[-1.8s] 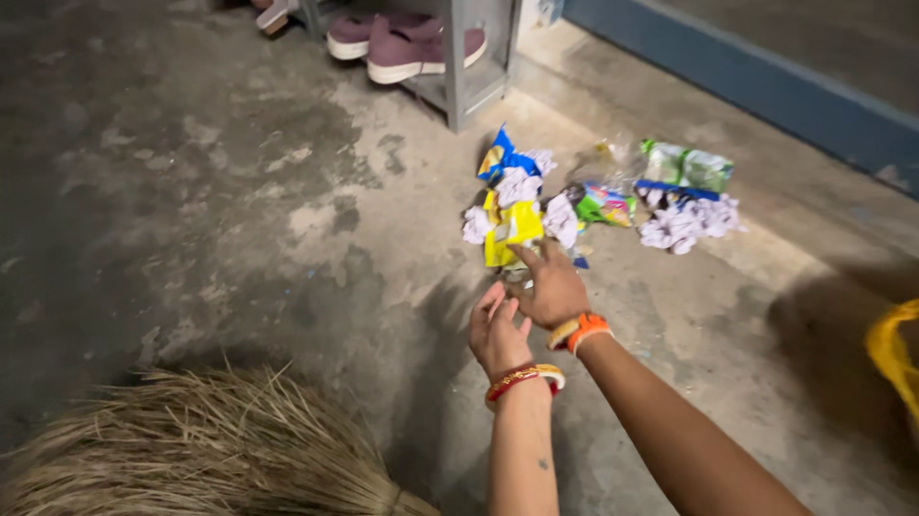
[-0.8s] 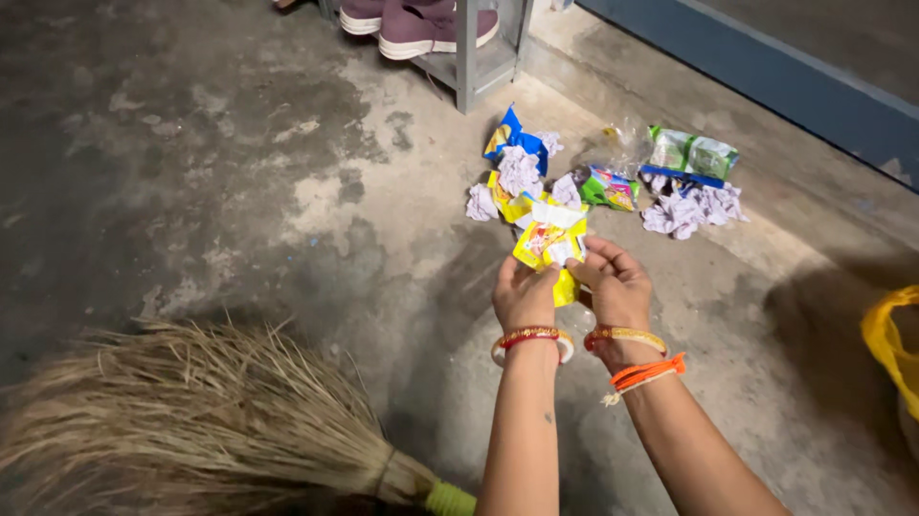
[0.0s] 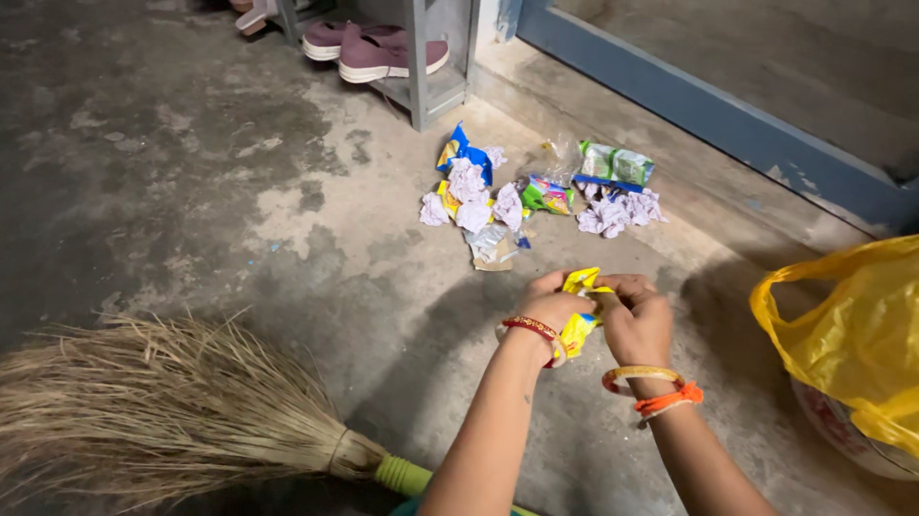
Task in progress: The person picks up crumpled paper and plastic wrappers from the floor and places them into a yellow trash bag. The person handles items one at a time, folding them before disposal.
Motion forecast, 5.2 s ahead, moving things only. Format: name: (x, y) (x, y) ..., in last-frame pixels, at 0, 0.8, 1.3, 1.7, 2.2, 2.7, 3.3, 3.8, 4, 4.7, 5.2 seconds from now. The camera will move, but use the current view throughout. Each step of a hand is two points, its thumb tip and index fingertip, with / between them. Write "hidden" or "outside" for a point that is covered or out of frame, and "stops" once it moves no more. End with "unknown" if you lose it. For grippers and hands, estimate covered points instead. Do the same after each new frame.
yellow plastic wrapper: (580, 308) (684, 337) (768, 362) outside outside outside outside outside outside outside hidden
left hand: (593, 305)/(594, 276) (669, 344)/(676, 328) (738, 354)/(737, 343) outside outside outside outside outside outside outside outside
right hand: (603, 294)/(595, 282) (708, 338)/(714, 338) (805, 431)/(809, 402) outside outside outside outside outside outside outside outside

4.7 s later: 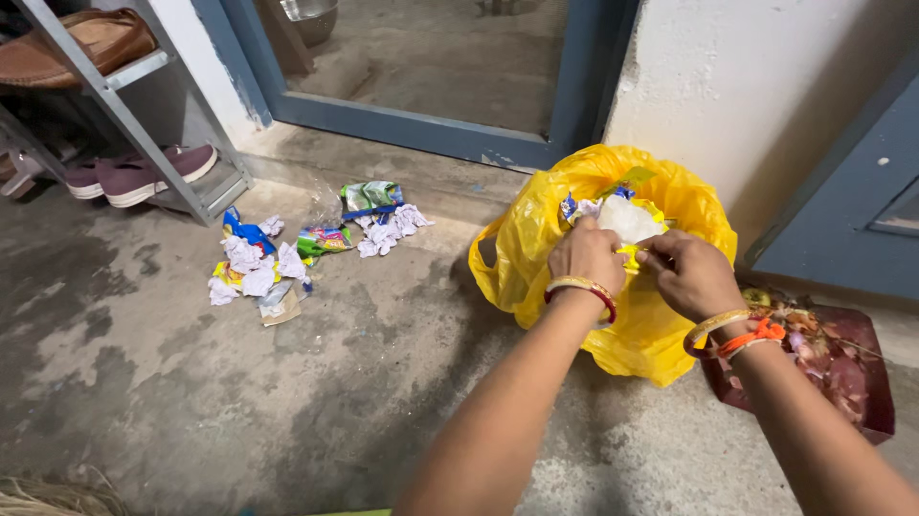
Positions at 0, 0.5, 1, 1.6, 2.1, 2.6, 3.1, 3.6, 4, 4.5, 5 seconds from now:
small white paper scrap: hidden hidden hidden hidden hidden hidden hidden hidden (292, 306) (285, 336) (284, 337)
left hand: (625, 259)/(620, 250) (609, 249)/(595, 245) (618, 247)/(595, 259) (585, 297)/(596, 266) (440, 334)/(444, 315) (324, 369)/(326, 355) (280, 349)/(281, 334) (290, 335)/(285, 324) (292, 335)/(283, 326) (288, 336)/(282, 331) (285, 339)/(277, 333)
right hand: (641, 258)/(642, 252) (623, 262)/(630, 258) (635, 261)/(640, 249) (635, 263)/(634, 252) (513, 310)/(513, 304) (349, 374)/(351, 368) (300, 340)/(299, 333) (270, 314)/(276, 305) (294, 309)/(296, 302) (288, 323)/(282, 320) (307, 301)/(305, 294)

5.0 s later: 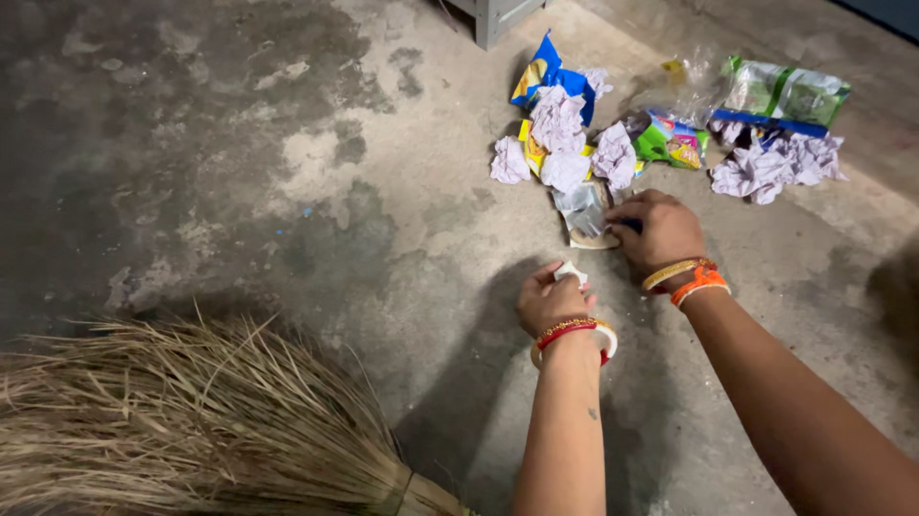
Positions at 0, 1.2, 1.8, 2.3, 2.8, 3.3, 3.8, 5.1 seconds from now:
small white paper scrap: (570, 272) (531, 296) (528, 296) (528, 292) (528, 289) (530, 286) (530, 286) (523, 283)
small blue wrapper scrap: (629, 224) (578, 291) (578, 283) (589, 292) (581, 300) (585, 297) (584, 296) hidden
silver foil scrap: (584, 212) (584, 212) (578, 226) (574, 262) (547, 271) (549, 267) (548, 267) (535, 268)
flat cardboard piece: (590, 236) (590, 236) (590, 236) (590, 236) (590, 236) (560, 200) (588, 219) (581, 226)
crumpled paper ball: (564, 171) (564, 171) (564, 171) (564, 171) (564, 171) (564, 171) (564, 171) (593, 192)
left hand: (573, 276)/(559, 261) (553, 262)/(558, 260) (553, 267)/(557, 262) (560, 255)/(569, 247) (548, 269)/(555, 265) stops
right hand: (616, 232)/(612, 219) (610, 282)/(588, 272) (597, 232)/(591, 215) (582, 269)/(586, 260) (574, 219)/(582, 192) (564, 211)/(578, 194) (612, 207)/(614, 208) (581, 217)/(604, 171)

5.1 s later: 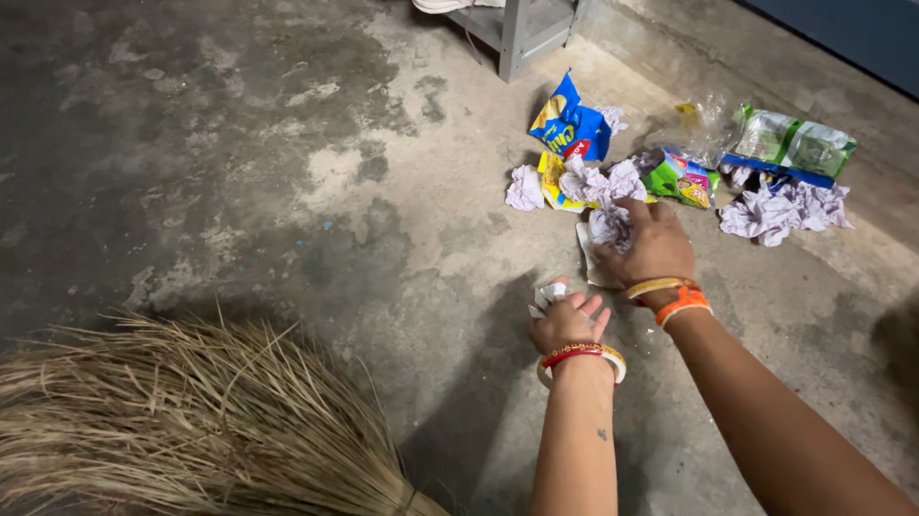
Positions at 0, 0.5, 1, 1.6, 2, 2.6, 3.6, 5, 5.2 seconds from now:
silver foil scrap: (550, 295) (548, 292) (544, 292) (595, 296) (787, 350) outside hidden hidden hidden
flat cardboard piece: (595, 258) (595, 258) (602, 242) (663, 329) outside outside outside hidden hidden
crumpled paper ball: (610, 226) (697, 252) (689, 261) stops
left hand: (564, 299)/(562, 280) (563, 295)/(563, 278) (555, 296)/(557, 282) (622, 296)/(641, 298) (800, 355)/(827, 364) outside outside (593, 329)/(585, 309) (637, 341)/(626, 321)
right hand: (598, 249)/(622, 207) (688, 263)/(720, 236) (602, 270)/(606, 246) (649, 343)/(642, 309) (868, 456)/(877, 394) outside outside (782, 410)/(781, 398) (715, 362)/(715, 335)

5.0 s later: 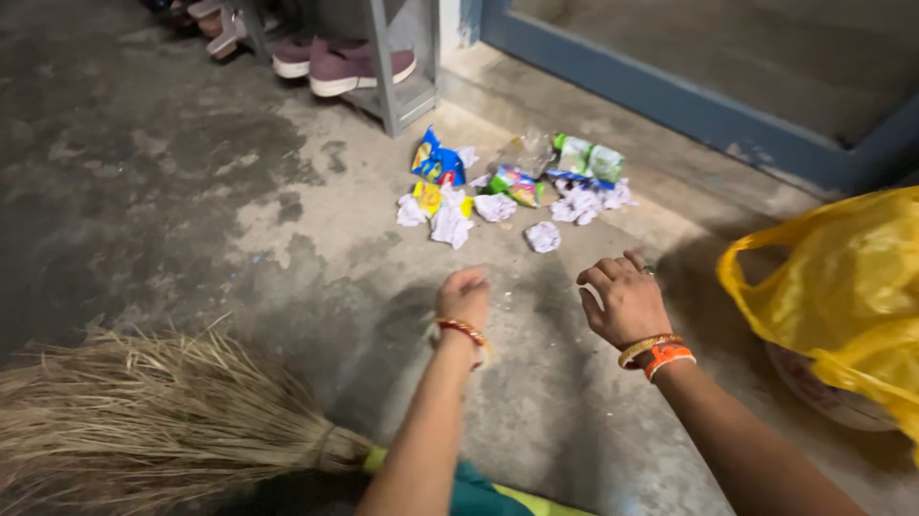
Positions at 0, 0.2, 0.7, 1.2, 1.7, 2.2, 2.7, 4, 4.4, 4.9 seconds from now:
green and pink snack wrapper: (515, 186) (515, 186) (515, 186) (513, 179) (520, 267) (534, 275) (560, 304) (693, 326) (821, 336) outside
loosely crumpled lined paper: (482, 181) (482, 181) (482, 181) (488, 170) (499, 206) (510, 246) (522, 288) stops
left hand: (486, 285)/(480, 274) (511, 282)/(504, 272) (531, 290)/(519, 276) (526, 293)/(517, 281) (511, 274)/(490, 265) (538, 272)/(537, 264) (555, 279)/(566, 284) (671, 323)/(660, 308) (782, 327)/(773, 316) outside
right hand: (585, 291)/(582, 283) (562, 285)/(559, 267) (526, 212)/(523, 187) (532, 208)/(526, 188) (547, 255)/(549, 242) (537, 285)/(539, 285) (574, 290)/(571, 274) (711, 333)/(712, 310) (869, 369)/(850, 314) outside

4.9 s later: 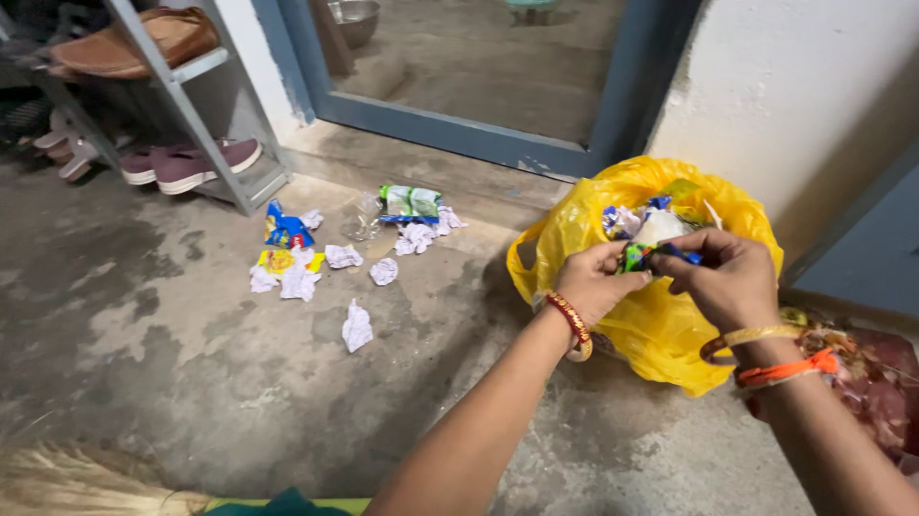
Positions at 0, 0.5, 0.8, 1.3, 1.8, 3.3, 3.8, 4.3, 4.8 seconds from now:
green and pink snack wrapper: (653, 257) (668, 240) (652, 250) hidden hidden hidden hidden hidden hidden
left hand: (650, 275)/(640, 242) (634, 239)/(643, 231) (634, 247)/(640, 232) (632, 254)/(630, 250) (638, 256)/(625, 255) (472, 330)/(474, 312) (329, 331)/(329, 325) (341, 325)/(345, 317) (349, 327)/(344, 330)
right hand: (661, 257)/(664, 253) (675, 249)/(684, 240) (657, 262)/(666, 257) (655, 270)/(657, 263) (654, 271)/(662, 270) (594, 309)/(589, 298) (399, 359)/(396, 354) (362, 337)/(381, 305) (350, 315)/(352, 310)

